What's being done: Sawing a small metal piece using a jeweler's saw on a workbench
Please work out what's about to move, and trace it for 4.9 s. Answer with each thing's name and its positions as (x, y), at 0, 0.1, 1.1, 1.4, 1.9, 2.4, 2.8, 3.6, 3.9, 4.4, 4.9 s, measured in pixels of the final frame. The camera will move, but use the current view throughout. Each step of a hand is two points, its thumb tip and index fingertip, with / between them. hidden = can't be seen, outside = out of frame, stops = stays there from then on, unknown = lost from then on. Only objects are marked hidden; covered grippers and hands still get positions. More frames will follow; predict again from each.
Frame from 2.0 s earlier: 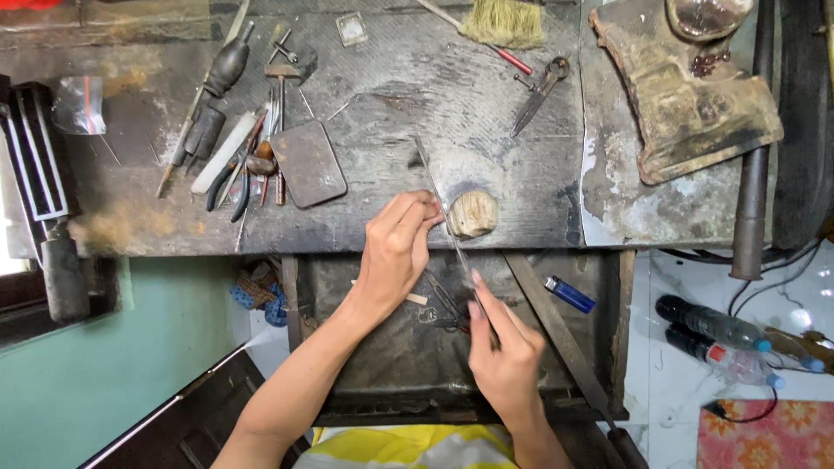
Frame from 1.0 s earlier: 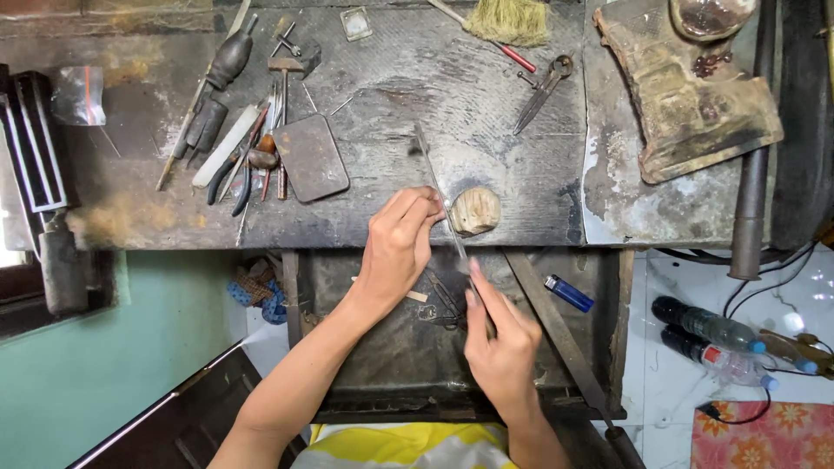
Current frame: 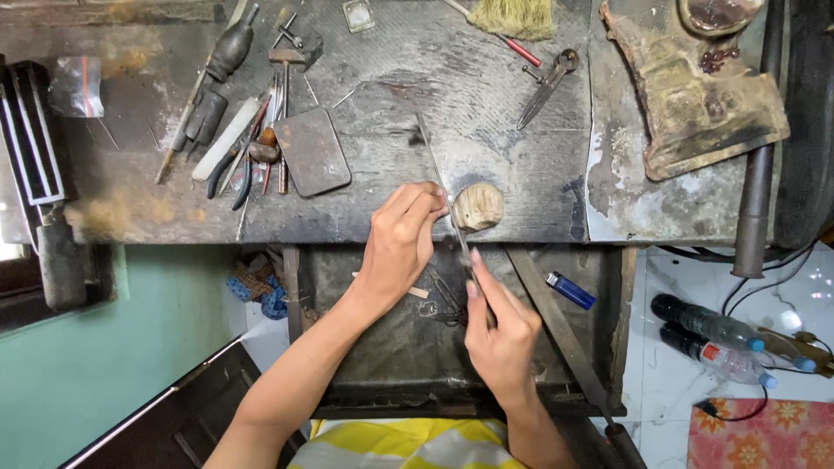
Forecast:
jeweler's saw: (450, 208) (458, 229) (524, 221) (551, 231) (606, 227) (598, 229) (512, 227) (477, 226) (477, 226) (483, 220) (484, 217)
left hand: (433, 202)/(436, 214) (433, 202)/(439, 211) (442, 203)/(442, 201) (440, 206)/(441, 200) (439, 207)/(434, 184) (435, 205)/(430, 183) (446, 209)/(447, 191) (447, 208)/(443, 205) (451, 213)/(448, 215) stops
right hand: (473, 285)/(474, 259) (482, 308)/(483, 283) (519, 308)/(523, 285) (532, 313)/(538, 291) (544, 314)/(558, 283) (538, 318)/(556, 283) (484, 315)/(505, 275) (468, 301)/(470, 277) (467, 299)/(469, 276) (463, 296)/(470, 272) (463, 294)/(471, 268)

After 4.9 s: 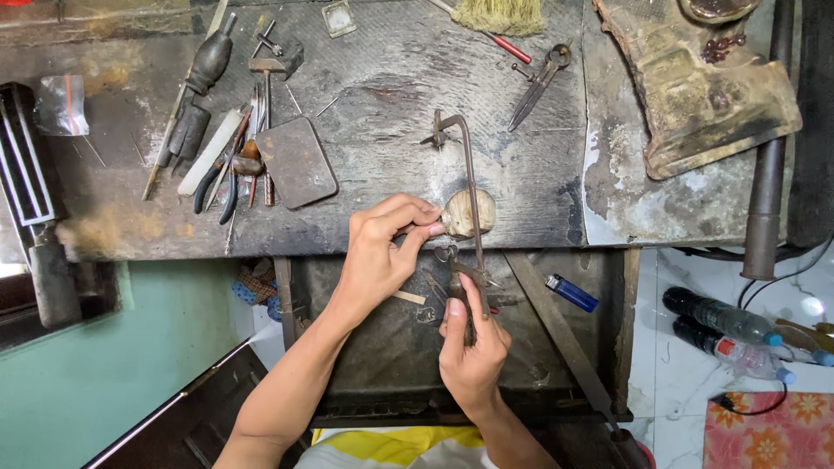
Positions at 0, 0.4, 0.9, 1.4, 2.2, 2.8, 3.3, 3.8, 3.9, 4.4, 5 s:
jeweler's saw: (476, 224) (476, 231) (479, 238) (486, 255) (479, 227) (478, 229) (480, 239) (561, 218) (573, 217) (591, 225) (588, 227)
left hand: (438, 222)/(434, 229) (441, 224)/(436, 227) (436, 220)/(436, 226) (436, 221)/(435, 225) (438, 222)/(435, 225) (439, 221)/(434, 225) (441, 223)/(431, 229) (440, 224)/(441, 216) (439, 220)/(446, 208) (444, 225)/(444, 210) (434, 221)/(438, 214)
right hand: (456, 305)/(463, 278) (457, 314)/(461, 285) (461, 327)/(464, 292) (473, 346)/(473, 308) (463, 316)/(466, 281) (464, 319)/(467, 282) (465, 325)/(469, 289) (509, 319)/(519, 286) (515, 324)/(537, 287) (524, 326)/(551, 287) (523, 326)/(547, 289)

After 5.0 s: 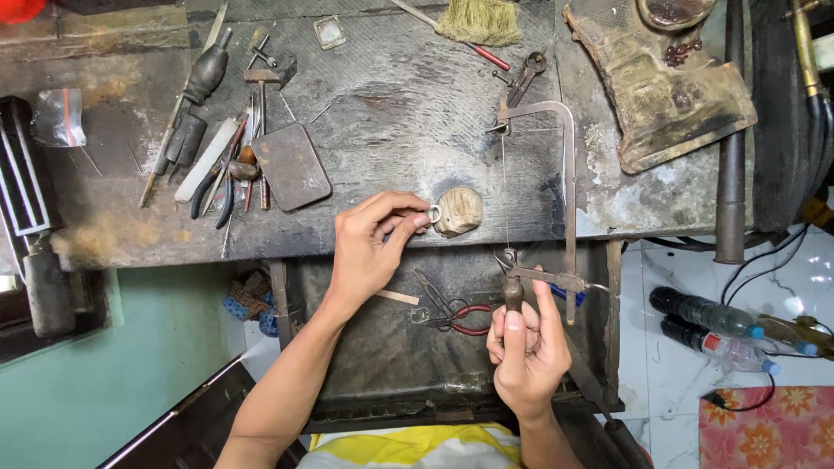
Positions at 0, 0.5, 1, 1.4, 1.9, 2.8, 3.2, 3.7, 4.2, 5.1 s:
jeweler's saw: (569, 219) (570, 221) (571, 220) (562, 219) (500, 227) (472, 221) (465, 221) (468, 232) (474, 256) (465, 228)
left hand: (425, 218)/(428, 211) (434, 222)/(431, 199) (417, 216)/(427, 209) (409, 207)/(428, 203) (429, 221)/(429, 213) (426, 226)/(428, 226) stops
right hand: (513, 316)/(534, 279) (515, 316)/(537, 280) (516, 317)/(537, 280) (510, 316)/(532, 276) (473, 322)/(489, 284) (454, 305)/(457, 274) (449, 303)/(452, 273) (454, 317)/(453, 283) (461, 343)/(463, 308) (454, 316)/(454, 281)

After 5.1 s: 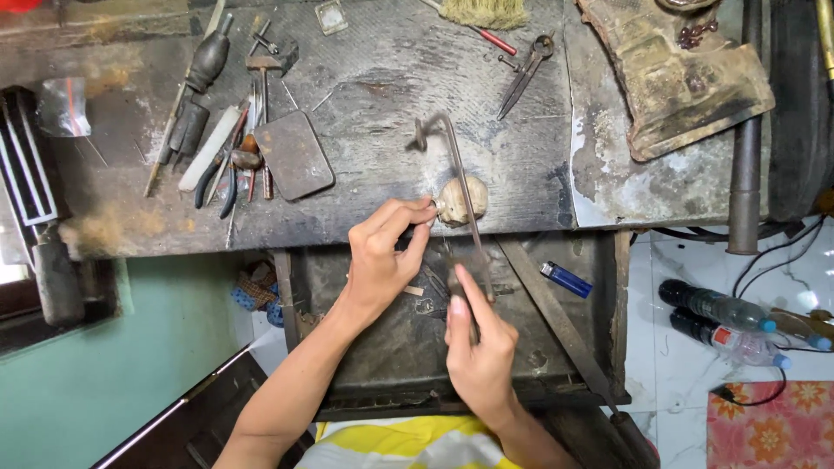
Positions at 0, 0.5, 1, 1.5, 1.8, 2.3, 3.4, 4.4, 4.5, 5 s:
jeweler's saw: (469, 216) (478, 241) (476, 244) (584, 217) (583, 213) (591, 214) (609, 220) (578, 224) (576, 228) (465, 254)
small silver ring: (439, 206) (439, 205) (439, 204) (440, 204) (437, 204) (432, 203) (394, 193) stops
white wax stick: (210, 149) (210, 149) (210, 149) (210, 149) (210, 149) (210, 149) (210, 149) (211, 142) (212, 142) (408, 274)
left hand: (425, 218)/(432, 214) (426, 219)/(433, 214) (427, 218)/(433, 214) (431, 216)/(431, 206) (434, 214)/(434, 194) (430, 213)/(430, 195) (426, 291)/(448, 277) (182, 180)/(175, 171) (185, 184)/(172, 164) (374, 304)/(391, 295)
right hand: (458, 305)/(457, 270) (468, 328)/(468, 293) (470, 333)/(473, 299) (516, 315)/(529, 283) (521, 309)/(530, 277) (527, 305)/(540, 275) (521, 323)/(553, 275) (506, 334)/(529, 289) (505, 336)/(527, 289) (459, 343)/(470, 309)

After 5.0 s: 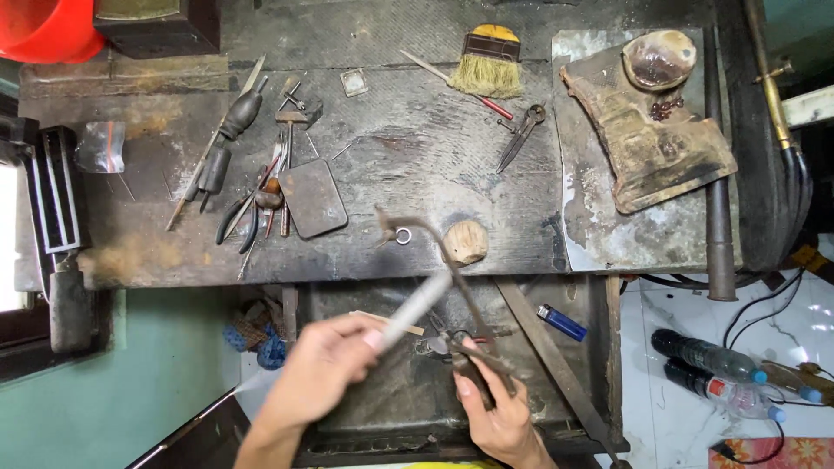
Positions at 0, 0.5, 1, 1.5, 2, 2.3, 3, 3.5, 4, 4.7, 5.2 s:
jeweler's saw: (467, 294) (433, 309) (542, 281) (532, 271) (457, 262) (444, 261) (439, 248) (450, 277) (444, 258) (450, 268) (441, 254)
small silver ring: (403, 236) (403, 236) (403, 236) (437, 243) stops
white wax stick: (412, 313) (359, 278) (228, 188) stops
left hand: (379, 341)/(395, 333) (334, 312)/(354, 309) (320, 235)/(318, 227) (441, 248)/(439, 237) (432, 247)/(431, 245) (432, 246)/(431, 244) (429, 245)/(430, 247) stops
right hand: (460, 383)/(471, 349) (458, 394)/(466, 358) (494, 378)/(531, 337) (488, 372)/(520, 323) (472, 338)/(475, 318) (464, 336)/(467, 311) (457, 322)/(460, 294) (471, 356)/(472, 326) (461, 333)/(464, 303) (472, 346)/(474, 318) (457, 333)/(461, 301)

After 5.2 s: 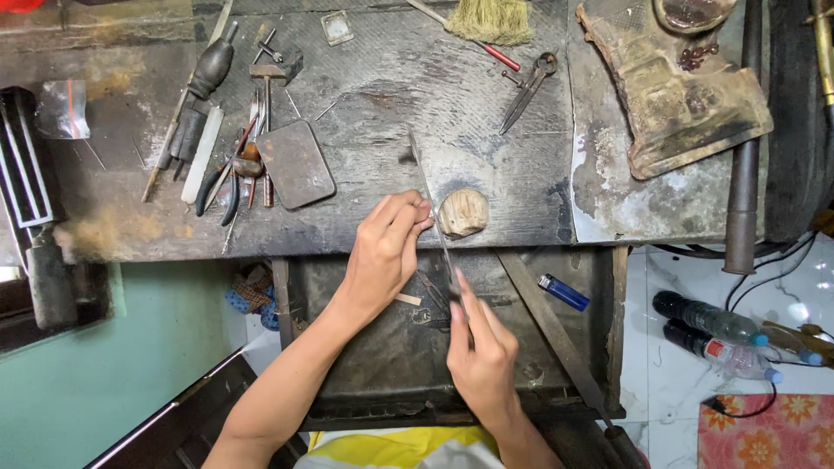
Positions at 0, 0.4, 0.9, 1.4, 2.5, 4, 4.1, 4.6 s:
jeweler's saw: (438, 225) (442, 235) (444, 233) (439, 220) (445, 241) (438, 214) (438, 222) (449, 248)
right hand: (454, 309)/(458, 276) (455, 322)/(461, 290) (455, 314)/(461, 286) (451, 309)/(457, 274) (461, 322)/(466, 293) (452, 295)/(455, 265) (453, 305)/(456, 270) (466, 333)/(468, 297)

